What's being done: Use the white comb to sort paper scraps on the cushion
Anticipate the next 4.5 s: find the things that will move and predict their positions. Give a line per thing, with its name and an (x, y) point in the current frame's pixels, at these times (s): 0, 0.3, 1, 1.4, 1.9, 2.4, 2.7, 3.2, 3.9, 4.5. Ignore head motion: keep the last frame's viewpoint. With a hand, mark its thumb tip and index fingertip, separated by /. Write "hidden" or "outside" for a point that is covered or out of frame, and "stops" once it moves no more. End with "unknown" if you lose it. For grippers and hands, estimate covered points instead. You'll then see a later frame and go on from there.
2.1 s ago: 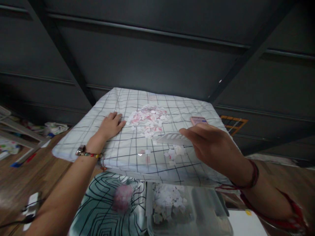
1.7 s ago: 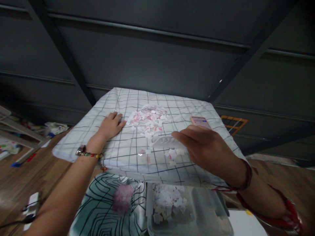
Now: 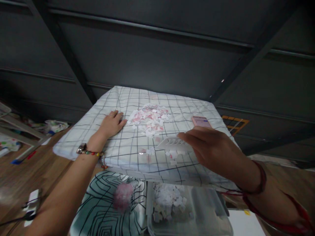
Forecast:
white plastic comb: (173, 144) (175, 140) (172, 141) (175, 145) (173, 143) (181, 144) (180, 142) (175, 131) (171, 142) (177, 161)
right hand: (195, 138)/(179, 142) (197, 136)/(183, 138) (195, 137)/(177, 139) (191, 134)/(179, 141) (189, 130)/(180, 139) (195, 129)/(186, 137) (197, 128)/(185, 136) (192, 123)/(182, 130) (189, 138)/(177, 141) (185, 151)/(175, 157)

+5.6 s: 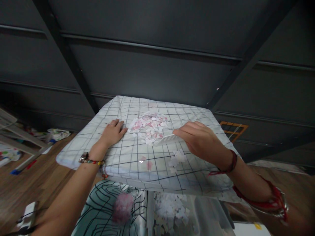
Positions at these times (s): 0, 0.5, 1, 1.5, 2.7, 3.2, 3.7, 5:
white plastic comb: (168, 137) (171, 140) (171, 143) (173, 144) (161, 142) (160, 145) (160, 140) (164, 144)
right hand: (185, 133)/(175, 137) (189, 135)/(178, 140) (188, 138)/(178, 143) (190, 138)/(179, 143) (177, 138)/(170, 144) (171, 140)/(165, 146) (176, 138)/(168, 143) (181, 138)/(171, 142)

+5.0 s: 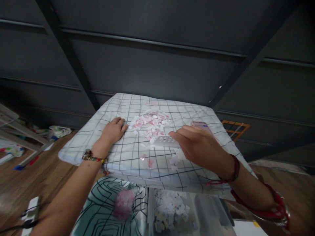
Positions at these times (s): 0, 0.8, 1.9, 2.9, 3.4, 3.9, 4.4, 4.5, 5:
white plastic comb: (165, 141) (166, 142) (171, 143) (180, 137) (180, 140) (154, 138) (157, 139) (161, 136) (173, 134)
right hand: (183, 136)/(172, 139) (181, 140)/(172, 143) (186, 139)/(179, 144) (196, 132)/(184, 137) (197, 130)/(183, 135) (168, 130)/(160, 136) (172, 131)/(163, 137) (178, 131)/(168, 137) (194, 131)/(179, 134)

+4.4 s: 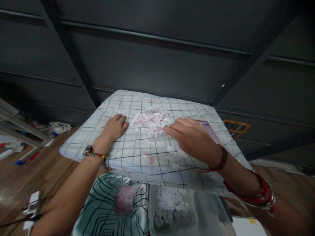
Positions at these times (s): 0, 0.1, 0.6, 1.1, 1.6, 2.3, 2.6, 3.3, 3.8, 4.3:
white plastic comb: (159, 136) (163, 133) (176, 132) (175, 133) (179, 136) (177, 132) (176, 133) (177, 133) (185, 133) (184, 141)
right hand: (175, 128)/(165, 134) (181, 128)/(171, 134) (197, 128)/(182, 131) (196, 129)/(182, 132) (200, 130)/(186, 133) (197, 127)/(183, 131) (196, 128)/(183, 132) (197, 127)/(184, 131) (204, 129)/(190, 132) (203, 134)/(187, 137)

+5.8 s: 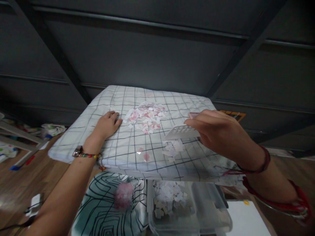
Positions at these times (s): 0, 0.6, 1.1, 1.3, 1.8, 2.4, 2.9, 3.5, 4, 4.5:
white plastic comb: (181, 132) (168, 125) (168, 125) (178, 128) (177, 129) (165, 125) (168, 130) (171, 127) (166, 125) (168, 126)
right hand: (197, 125)/(183, 129) (188, 120)/(175, 124) (187, 120)/(175, 124) (196, 123)/(184, 127) (195, 123)/(182, 127) (184, 119)/(171, 123) (187, 126)/(174, 131) (188, 123)/(176, 127) stops

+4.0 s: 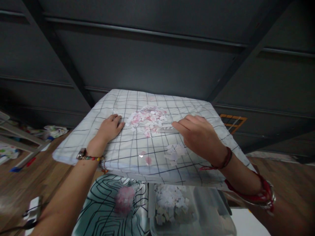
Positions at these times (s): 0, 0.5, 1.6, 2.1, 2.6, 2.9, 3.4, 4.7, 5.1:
white plastic comb: (169, 129) (171, 129) (174, 117) (180, 122) (181, 123) (181, 124) (179, 126) (183, 121) (181, 124)
right hand: (188, 127)/(175, 131) (190, 126)/(177, 130) (187, 113)/(176, 113) (193, 112)/(182, 115) (193, 114)/(182, 116) (192, 115)/(182, 118) (192, 117)/(181, 120) (195, 114)/(187, 117) (192, 116)/(185, 118)

